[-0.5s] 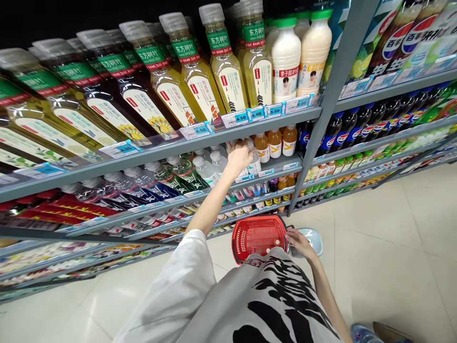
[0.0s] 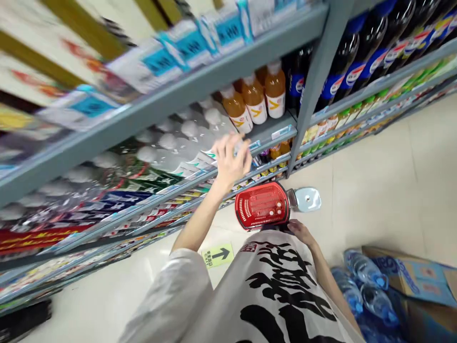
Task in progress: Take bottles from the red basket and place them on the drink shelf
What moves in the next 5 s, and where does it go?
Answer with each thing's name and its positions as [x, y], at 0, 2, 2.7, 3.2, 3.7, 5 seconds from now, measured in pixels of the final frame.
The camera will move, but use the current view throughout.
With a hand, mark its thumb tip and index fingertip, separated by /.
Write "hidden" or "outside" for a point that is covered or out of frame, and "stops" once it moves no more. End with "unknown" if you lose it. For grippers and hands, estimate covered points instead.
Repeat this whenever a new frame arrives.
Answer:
orange drink bottle with white label: hidden [263, 209] [273, 222] [288, 204] [314, 210] [323, 215]
left hand: [249, 153]/[250, 143] [265, 212]/[259, 213] [270, 228]/[271, 229] [289, 209]/[283, 205] [307, 227]/[304, 205] [294, 218]/[315, 238]
right hand: [288, 225]/[288, 223] [283, 254]/[282, 251] [284, 228]/[277, 217] [283, 216]/[284, 196] [324, 206]/[314, 198] [361, 196]/[346, 188]

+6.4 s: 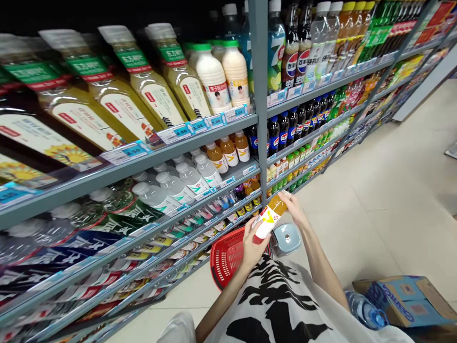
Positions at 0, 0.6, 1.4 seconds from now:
orange drink bottle with white label: [269, 218] [248, 187] [227, 163]
left hand: [267, 234]/[263, 222] [260, 243]/[258, 236] [255, 247]/[256, 241]
right hand: [278, 194]/[278, 200] [244, 175]/[256, 176] [221, 160]/[229, 151]

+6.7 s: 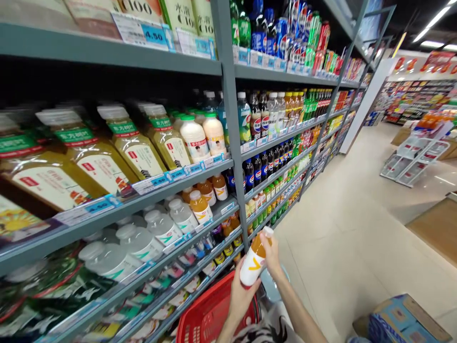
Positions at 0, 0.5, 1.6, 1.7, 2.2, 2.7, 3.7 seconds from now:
orange drink bottle with white label: [255, 258] [260, 266] [257, 265] [256, 265] [247, 266] [230, 222] [209, 203]
left hand: [258, 279]/[246, 258] [262, 289]/[258, 274] [250, 278]/[259, 277] [251, 279]/[258, 278] [255, 286]/[247, 270] [237, 318]/[240, 309] [233, 328]/[233, 316]
right hand: [260, 234]/[257, 236] [268, 230]/[259, 232] [272, 227]/[261, 227] [269, 228]/[258, 227] [246, 243]/[257, 246] [234, 211]/[239, 206] [208, 197]/[209, 193]

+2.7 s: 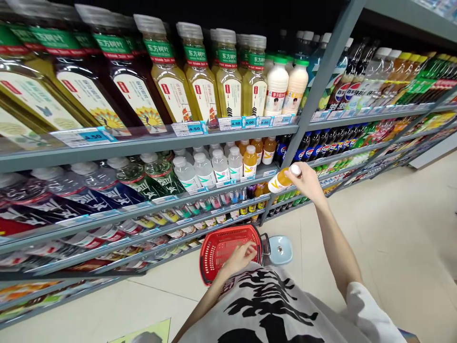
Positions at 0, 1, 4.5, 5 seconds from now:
orange drink bottle with white label: [283, 179] [261, 157] [263, 154] [263, 154]
right hand: [286, 172]/[290, 170] [259, 153]/[260, 150] unknown

